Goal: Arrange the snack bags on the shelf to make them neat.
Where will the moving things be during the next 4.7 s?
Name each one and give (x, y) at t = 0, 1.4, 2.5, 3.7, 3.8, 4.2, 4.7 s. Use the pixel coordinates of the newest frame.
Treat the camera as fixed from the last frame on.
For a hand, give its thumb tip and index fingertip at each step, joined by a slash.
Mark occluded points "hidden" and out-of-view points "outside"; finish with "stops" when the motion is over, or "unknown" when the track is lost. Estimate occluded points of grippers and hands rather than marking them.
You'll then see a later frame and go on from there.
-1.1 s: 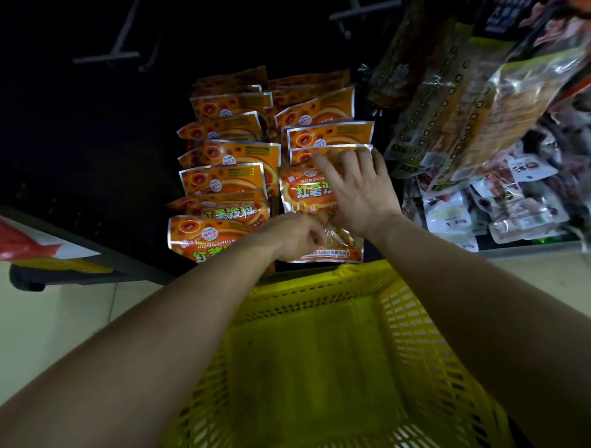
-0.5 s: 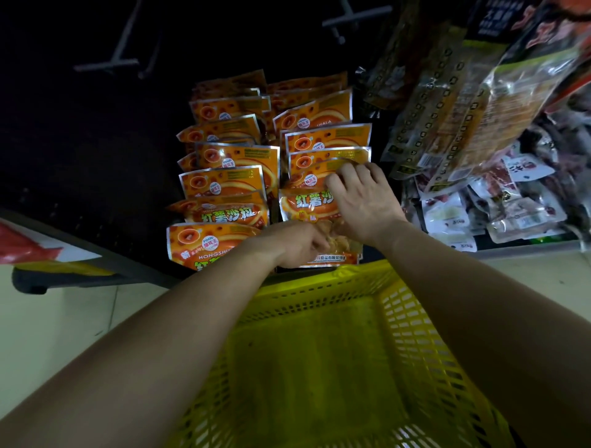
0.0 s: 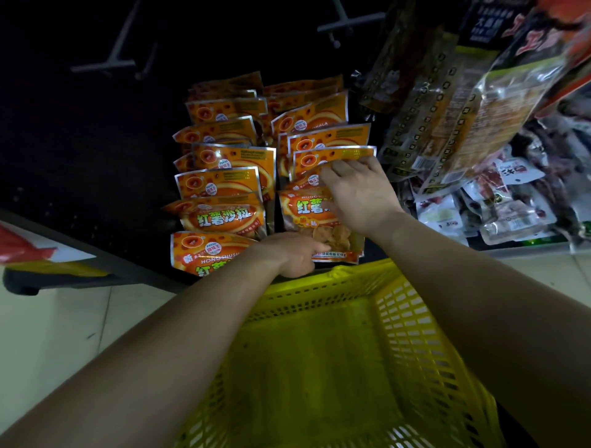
orange sweet potato snack bag: (209, 257) (223, 244) (223, 241) (230, 236) (228, 236) (228, 237) (225, 242)
left hand: (311, 259)/(332, 244) (216, 259)/(226, 256) (217, 261)/(218, 230) (209, 146)/(205, 153) (206, 149)/(204, 155) (201, 156)/(202, 158) (209, 161)/(210, 141)
right hand: (329, 205)/(327, 180) (299, 251)/(301, 233) (253, 267)/(251, 224) (245, 246)/(240, 190) (246, 247)/(238, 191) (239, 249)/(239, 189) (236, 258)/(232, 186)

